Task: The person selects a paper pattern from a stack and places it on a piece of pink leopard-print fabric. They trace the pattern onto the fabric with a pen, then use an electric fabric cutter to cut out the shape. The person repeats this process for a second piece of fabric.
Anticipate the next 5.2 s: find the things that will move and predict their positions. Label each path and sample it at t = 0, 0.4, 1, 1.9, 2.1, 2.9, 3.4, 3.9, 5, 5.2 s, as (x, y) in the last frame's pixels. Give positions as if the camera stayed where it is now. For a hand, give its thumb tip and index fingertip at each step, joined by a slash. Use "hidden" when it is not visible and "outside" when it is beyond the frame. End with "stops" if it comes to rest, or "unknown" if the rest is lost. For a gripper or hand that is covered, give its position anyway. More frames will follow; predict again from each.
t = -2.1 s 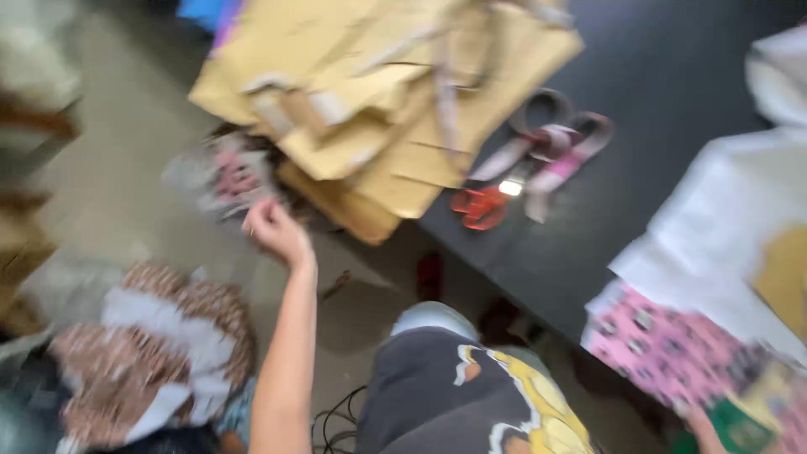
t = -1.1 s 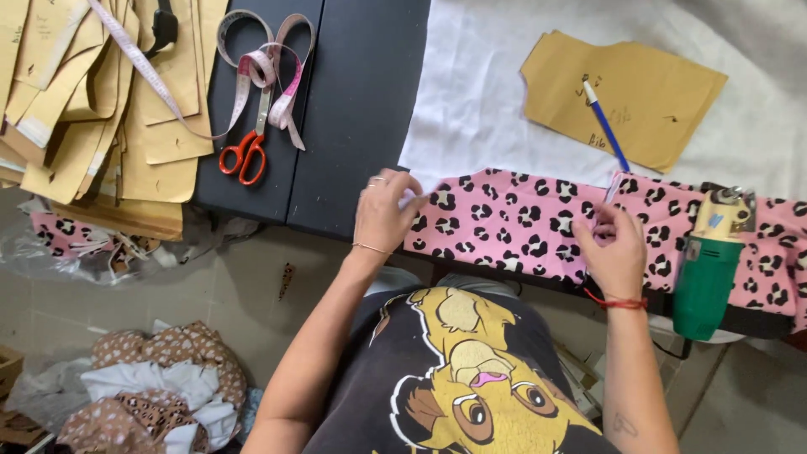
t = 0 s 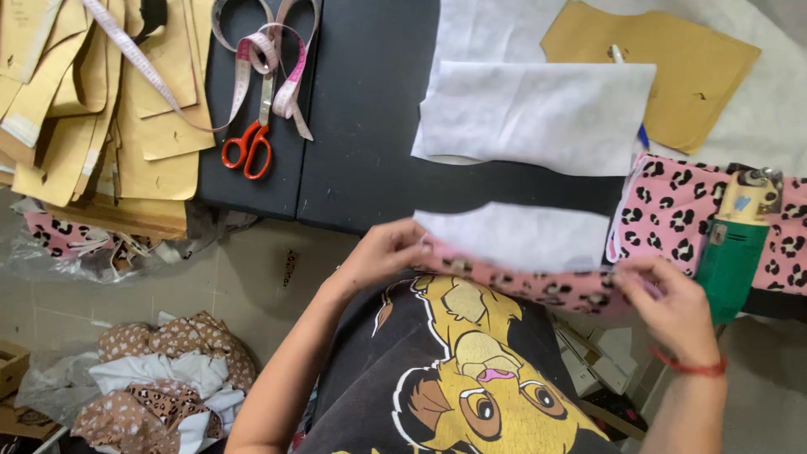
green electric fabric cutter: (736, 246) (736, 246) (736, 246) (736, 246) (736, 246) (734, 234) (460, 309) (402, 295) (395, 278) (401, 268)
pink leopard-print fabric piece: (520, 259) (529, 248) (514, 161) (490, 185) (489, 184) (480, 186) (472, 186) (470, 185) stops
left hand: (430, 248)/(421, 254) (435, 237)/(428, 234) (357, 227)/(354, 224) (388, 162)/(376, 154) (389, 158)/(375, 149) (383, 202)/(383, 204) (352, 223)/(369, 216) (348, 226)/(364, 223) (344, 224)/(355, 222) (343, 223)/(357, 225)
right hand: (618, 283)/(617, 270) (624, 246)/(620, 235) (683, 268)/(680, 260) (572, 160)/(575, 150) (566, 161)/(569, 150) (704, 237)/(756, 244) (451, 313)/(464, 292) (403, 294)/(424, 294) (402, 280)/(426, 281) (407, 274)/(430, 272)

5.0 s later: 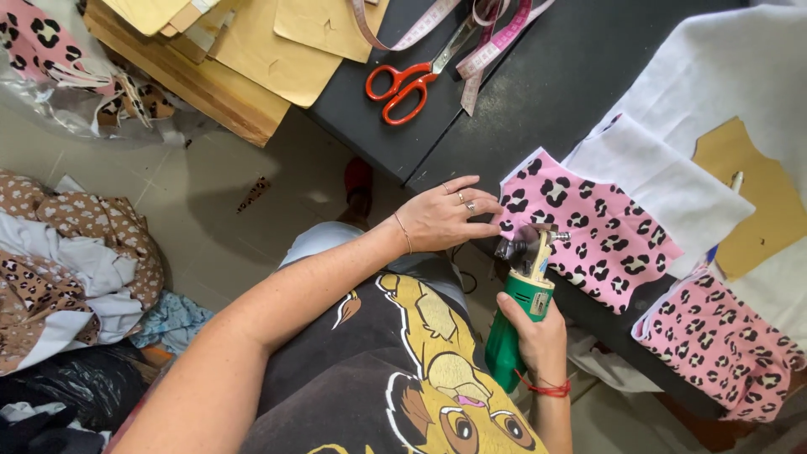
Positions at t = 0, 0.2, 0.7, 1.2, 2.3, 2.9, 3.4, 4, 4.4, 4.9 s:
green electric fabric cutter: (525, 300) (532, 293) (548, 273) (560, 241) (617, 281) (734, 375) (735, 358) stops
pink leopard-print fabric piece: (586, 230) (589, 227) (595, 226) (601, 211) (582, 211) (614, 243) (687, 172) stops
pink leopard-print fabric piece: (662, 183) (662, 183) (662, 183) (662, 183) (662, 183) (662, 183) (660, 189) (691, 186) outside (620, 243)
left hand: (482, 221)/(497, 225) (481, 220)/(496, 229) (481, 223)/(495, 227) (482, 231)/(492, 227) (106, 82)/(61, 22) (532, 185)/(542, 187) (611, 152)/(615, 140) (727, 147)/(700, 151) outside (591, 212)/(583, 183)
right hand: (504, 297)/(515, 303) (510, 293)/(521, 296) (518, 278)/(544, 277) (523, 260)/(554, 233) (608, 276)/(636, 263) (701, 359)/(749, 392) (772, 321)/(799, 314) (789, 233)/(796, 235) outside (709, 309)/(712, 308)

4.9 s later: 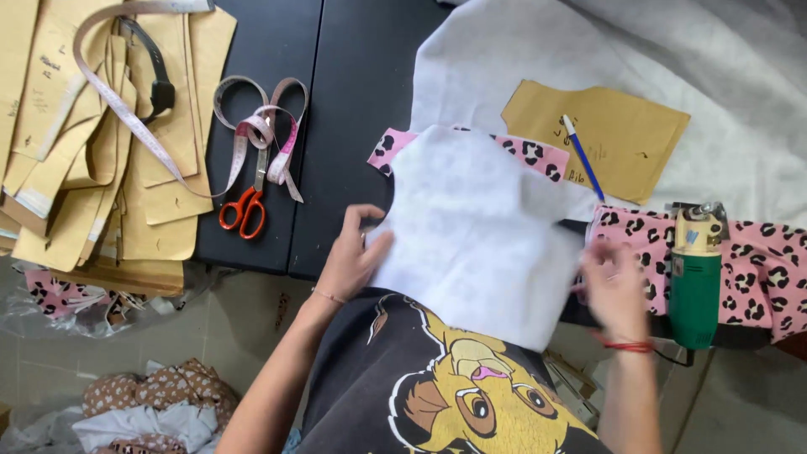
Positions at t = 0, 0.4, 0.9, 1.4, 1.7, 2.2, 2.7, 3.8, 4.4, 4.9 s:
pink leopard-print fabric piece: (511, 151) (511, 151) (511, 151) (511, 151) (511, 151) (511, 151) (511, 151) (471, 189) (461, 204) (468, 219)
pink leopard-print fabric piece: (473, 237) (461, 230) (470, 227) (482, 242) (472, 239) (463, 238) (491, 225) (472, 174) (471, 193) (483, 212)
left hand: (390, 238)/(378, 218) (344, 279)/(385, 259) (373, 253)/(386, 247) (383, 232)/(375, 235) (385, 228)/(376, 225) (389, 225)/(369, 200) (400, 208)/(387, 196) (427, 181)/(406, 183) (396, 199)/(375, 198) (412, 192)/(411, 192)
right hand: (576, 256)/(587, 253) (525, 312)/(529, 278) (544, 302)/(539, 291) (561, 256)/(564, 255) (554, 241)/(558, 244) (547, 233)/(567, 228) (573, 228)/(591, 216) (524, 219)/(541, 218) (517, 249)/(532, 239) (519, 267)/(532, 239)

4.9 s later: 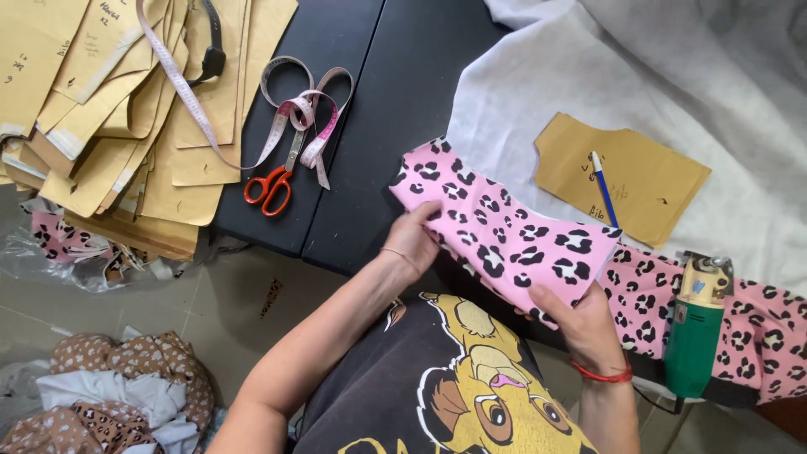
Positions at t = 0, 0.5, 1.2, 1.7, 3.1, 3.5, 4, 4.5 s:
pink leopard-print fabric piece: (504, 230) (417, 211) (411, 214) (422, 213) (439, 216) stops
pink leopard-print fabric piece: (504, 230) (417, 211) (411, 214) (422, 213) (439, 216) stops
blue pen with white cap: (604, 190) (604, 190) (616, 172) (557, 247) (560, 248) (610, 240) (653, 278) (649, 286)
roll of masking tape: (288, 82) (288, 82) (288, 82) (288, 82) (291, 86) (431, 188) (488, 258) (492, 279)
left hand: (440, 198)/(439, 198) (364, 208)/(342, 181) (385, 219)/(353, 207) (381, 240)/(382, 242) (264, 118)/(273, 99) (399, 196)/(399, 213) (469, 261)/(464, 281) (493, 292)/(483, 296)
right hand: (537, 286)/(552, 262) (538, 258)/(557, 236) (592, 214)/(598, 203) (535, 223)/(500, 235) (513, 220)/(521, 208) (524, 223)/(530, 216) (620, 270)/(557, 264) (553, 247)/(553, 284)

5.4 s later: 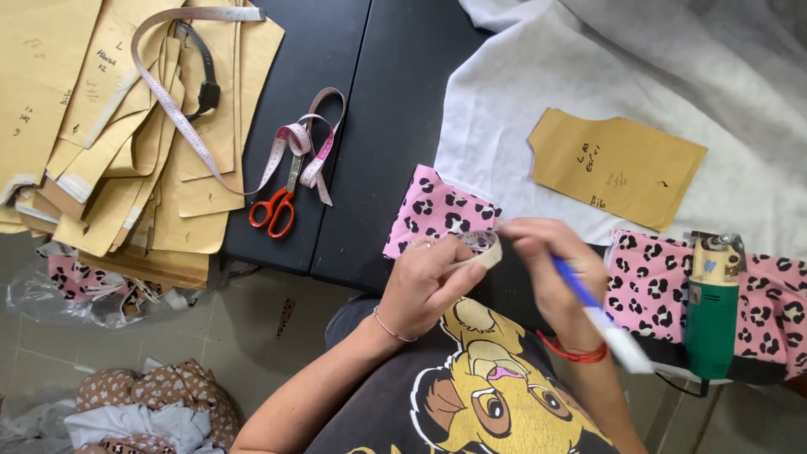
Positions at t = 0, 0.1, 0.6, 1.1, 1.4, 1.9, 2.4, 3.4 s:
pink leopard-print fabric piece: (441, 212) (441, 212) (441, 212) (441, 212) (441, 212) (432, 227) outside outside
pink leopard-print fabric piece: (441, 212) (441, 212) (441, 212) (441, 212) (441, 212) (432, 227) outside outside
blue pen with white cap: (595, 310) (547, 312) (519, 299) (495, 253) (433, 231) (476, 216) (498, 242) (424, 185)
roll of masking tape: (474, 252) (466, 247) (465, 248) (330, 167) stops
left hand: (480, 263)/(471, 269) (478, 257)/(467, 263) (457, 239)/(459, 228) (346, 168)/(345, 141) (363, 186)/(367, 172) (422, 215)/(406, 204) outside (381, 198)/(373, 175)
right hand: (513, 236)/(503, 235) (486, 241)/(487, 234) (473, 236)/(475, 237) (461, 231)/(468, 220) (442, 218)/(450, 213) (456, 202)/(477, 207) (482, 211)/(487, 222) (667, 193)/(685, 189)

